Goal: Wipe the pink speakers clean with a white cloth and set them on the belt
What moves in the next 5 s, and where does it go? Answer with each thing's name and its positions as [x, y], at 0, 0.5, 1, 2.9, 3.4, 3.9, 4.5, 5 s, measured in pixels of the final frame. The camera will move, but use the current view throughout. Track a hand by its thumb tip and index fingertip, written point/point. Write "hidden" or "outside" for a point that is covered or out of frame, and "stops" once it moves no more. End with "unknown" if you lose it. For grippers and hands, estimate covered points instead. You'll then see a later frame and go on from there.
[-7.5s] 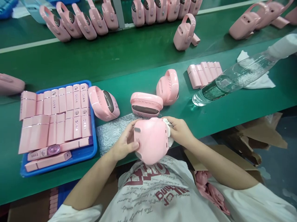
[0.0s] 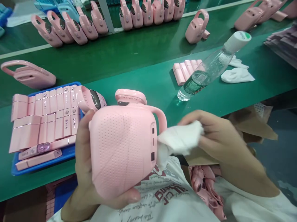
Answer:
pink speaker with handle: hidden hidden [129, 144] hidden hidden [117, 139] hidden hidden
white cloth: [179, 141] [159, 129] [157, 132] [165, 91] [143, 100] [140, 99] [154, 106] [168, 113]
right hand: [185, 130]/[182, 130] [162, 123]/[167, 124] [155, 120]/[156, 124] [193, 81]/[143, 111] [143, 105]/[135, 104] [139, 100]/[144, 109] unknown

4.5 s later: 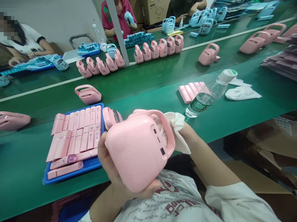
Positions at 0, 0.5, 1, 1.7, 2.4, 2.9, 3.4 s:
pink speaker with handle: hidden hidden [146, 123] [132, 81] [123, 74] [130, 72] [130, 72]
white cloth: [169, 124] [182, 130] [182, 118] [139, 76] [147, 92] [146, 99] [147, 102]
pink rectangular microphone: [184, 94] [184, 94] [184, 94] [184, 94] [184, 94] [184, 94] [167, 89]

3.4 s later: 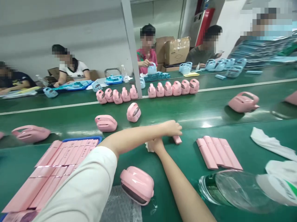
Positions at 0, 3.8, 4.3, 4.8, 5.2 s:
pink speaker with handle: [106, 123] outside outside outside [118, 221]
white cloth: [149, 146] hidden hidden hidden outside
pink rectangular microphone: [176, 138] [120, 193] stops
left hand: [175, 132]/[174, 135] outside unknown

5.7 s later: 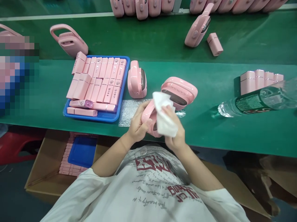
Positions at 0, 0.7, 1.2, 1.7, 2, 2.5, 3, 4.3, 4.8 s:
pink speaker with handle: [153, 118] [157, 125] [162, 129] [162, 120] [162, 120] [162, 118] [157, 114] [171, 100] [177, 107]
white cloth: [165, 114] [185, 114] [185, 113] [154, 122] [192, 109] [196, 119] [193, 122] hidden [221, 94]
left hand: [151, 120]/[156, 104] [137, 103]/[149, 111] [169, 152]/[162, 110] [163, 133]/[164, 119] [163, 133]/[160, 103] [149, 120]/[159, 102] [138, 106]/[155, 97] [148, 100]/[159, 86] [149, 87]/[171, 80]
right hand: [160, 134]/[159, 118] [179, 134]/[170, 111] [182, 129]/[176, 114] [163, 141]/[153, 130] [181, 125]/[181, 114] [196, 135]/[192, 119] [200, 134]/[197, 117] unknown

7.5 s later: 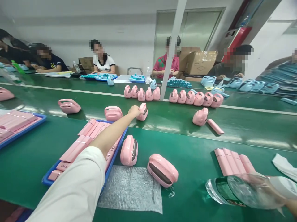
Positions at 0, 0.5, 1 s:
pink rectangular microphone: [223, 162] [179, 134] [152, 117]
left hand: [142, 111]/[140, 110] [141, 112]/[139, 107] [130, 143]/[130, 132]

